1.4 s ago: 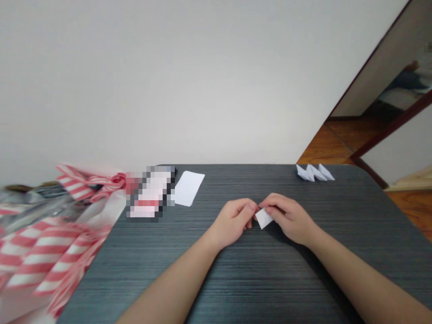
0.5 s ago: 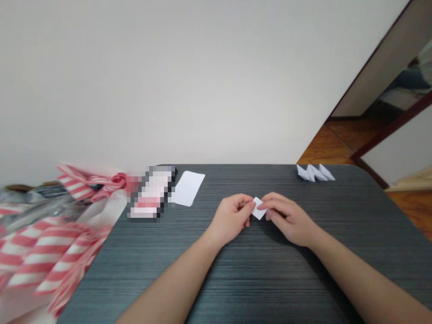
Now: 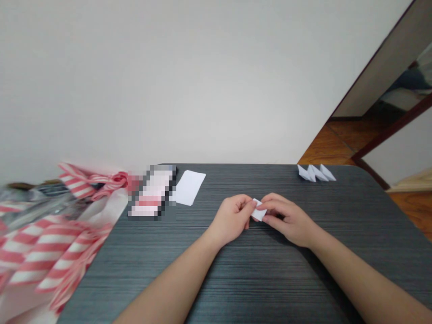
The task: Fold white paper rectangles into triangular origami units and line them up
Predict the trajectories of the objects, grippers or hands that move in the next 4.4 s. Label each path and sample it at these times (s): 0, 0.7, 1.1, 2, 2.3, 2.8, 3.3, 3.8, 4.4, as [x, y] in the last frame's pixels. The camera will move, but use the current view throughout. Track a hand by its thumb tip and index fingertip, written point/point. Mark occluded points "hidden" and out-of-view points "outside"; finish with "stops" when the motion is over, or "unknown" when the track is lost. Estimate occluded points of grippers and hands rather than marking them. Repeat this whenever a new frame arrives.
left hand: [259, 202]/[255, 216] [260, 205]/[260, 219] [264, 213]/[265, 216] [260, 210]/[262, 224] [260, 210]/[260, 223] [261, 209]/[258, 222] [260, 210]/[256, 226] [259, 208]/[256, 223] [258, 208]/[255, 219]
right hand: [265, 218]/[256, 214] [264, 214]/[261, 217] [266, 208]/[269, 214] [264, 208]/[270, 220] [265, 210]/[269, 220] [264, 210]/[268, 220] [265, 208]/[269, 218] [266, 208]/[272, 218] [268, 205]/[272, 215]

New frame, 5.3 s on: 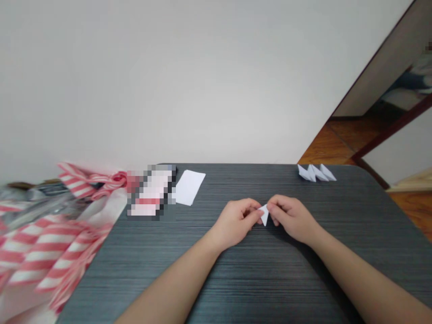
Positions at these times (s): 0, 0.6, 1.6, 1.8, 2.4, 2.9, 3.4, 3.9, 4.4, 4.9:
left hand: [264, 212]/[264, 218] [263, 211]/[267, 219] [263, 211]/[263, 220] [265, 214]/[263, 220] [262, 210]/[264, 204] [264, 212]/[264, 213] [263, 211]/[262, 218] stops
right hand: [267, 207]/[271, 219] [264, 213]/[266, 216] [264, 213]/[265, 212] [264, 214]/[262, 209] [267, 209]/[260, 207] [265, 211]/[264, 214] [262, 215]/[264, 220] [262, 215]/[265, 223] [261, 217]/[265, 227] [260, 216]/[265, 228]

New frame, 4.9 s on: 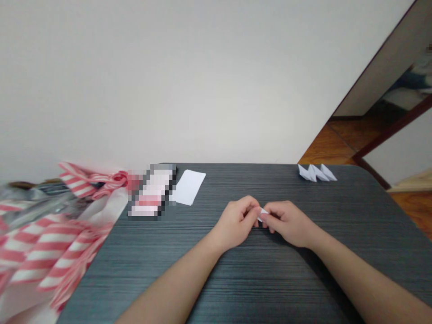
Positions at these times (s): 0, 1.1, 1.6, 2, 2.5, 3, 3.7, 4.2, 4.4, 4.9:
folded white paper origami piece: [263, 213] [263, 216] [261, 216] [262, 210] [261, 211] [259, 205] [260, 206] [259, 207] stops
left hand: [261, 209]/[260, 218] [261, 211]/[259, 222] [261, 208]/[260, 219] [256, 204]/[256, 212] [256, 206]/[256, 213] [249, 198]/[250, 204] [252, 199]/[252, 205] [262, 210]/[261, 217] [260, 208]/[260, 216] [263, 211]/[261, 220]
right hand: [260, 215]/[265, 228] [265, 211]/[267, 220] [264, 211]/[265, 220] [268, 204]/[270, 213] [265, 211]/[264, 210] [270, 204]/[268, 210] [268, 208]/[269, 213] [266, 212]/[269, 215] [264, 212]/[264, 206] [265, 212]/[269, 221]

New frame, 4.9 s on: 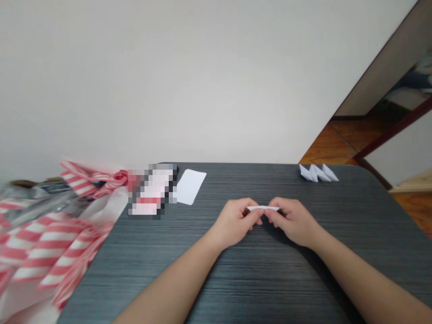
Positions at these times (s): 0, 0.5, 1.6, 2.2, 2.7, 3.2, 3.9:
left hand: [263, 211]/[261, 220] [263, 210]/[260, 220] [259, 206]/[256, 220] [262, 210]/[259, 221] [259, 206]/[257, 220] [256, 202]/[255, 218] [254, 203]/[255, 220]
right hand: [266, 212]/[270, 221] [266, 212]/[269, 222] [266, 209]/[271, 220] [266, 211]/[268, 219] [265, 210]/[270, 219] [269, 205]/[272, 217] [273, 201]/[278, 213]

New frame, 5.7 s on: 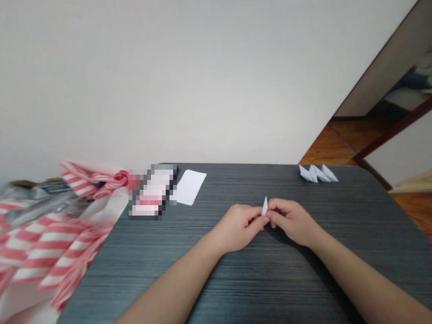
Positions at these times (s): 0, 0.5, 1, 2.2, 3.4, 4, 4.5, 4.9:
left hand: [267, 218]/[270, 229] [266, 214]/[267, 228] [264, 214]/[263, 224] [261, 212]/[263, 215] [260, 209]/[264, 217] [260, 210]/[260, 222] [259, 204]/[264, 213] [264, 211]/[268, 211]
right hand: [265, 214]/[267, 221] [266, 213]/[268, 221] [269, 212]/[275, 220] [269, 212]/[264, 215] [266, 212]/[261, 219] [267, 214]/[261, 222] [268, 214]/[259, 216] [270, 211]/[264, 208]

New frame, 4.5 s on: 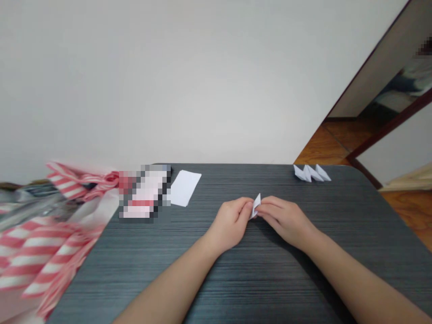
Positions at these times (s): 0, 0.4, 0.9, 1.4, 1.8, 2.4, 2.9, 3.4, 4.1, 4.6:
folded white paper origami piece: [256, 206] [257, 203] [256, 207] [257, 202] [258, 201] [258, 203] [257, 203] [256, 201] [300, 162] [336, 169]
left hand: [252, 204]/[257, 213] [257, 211]/[262, 211] [258, 213]/[262, 213] [252, 205]/[253, 196] [248, 203]/[252, 207] [249, 203]/[253, 208] [250, 201]/[256, 207] [247, 197]/[250, 208] [251, 200]/[251, 202] [252, 203]/[253, 206]
right hand: [261, 214]/[253, 217] [263, 211]/[258, 208] [261, 209]/[258, 207] [270, 198]/[268, 205] [269, 200]/[265, 205] [268, 201]/[264, 207] [268, 202]/[264, 208] [267, 203]/[266, 209] [314, 171]/[310, 179] [345, 178]/[341, 182]

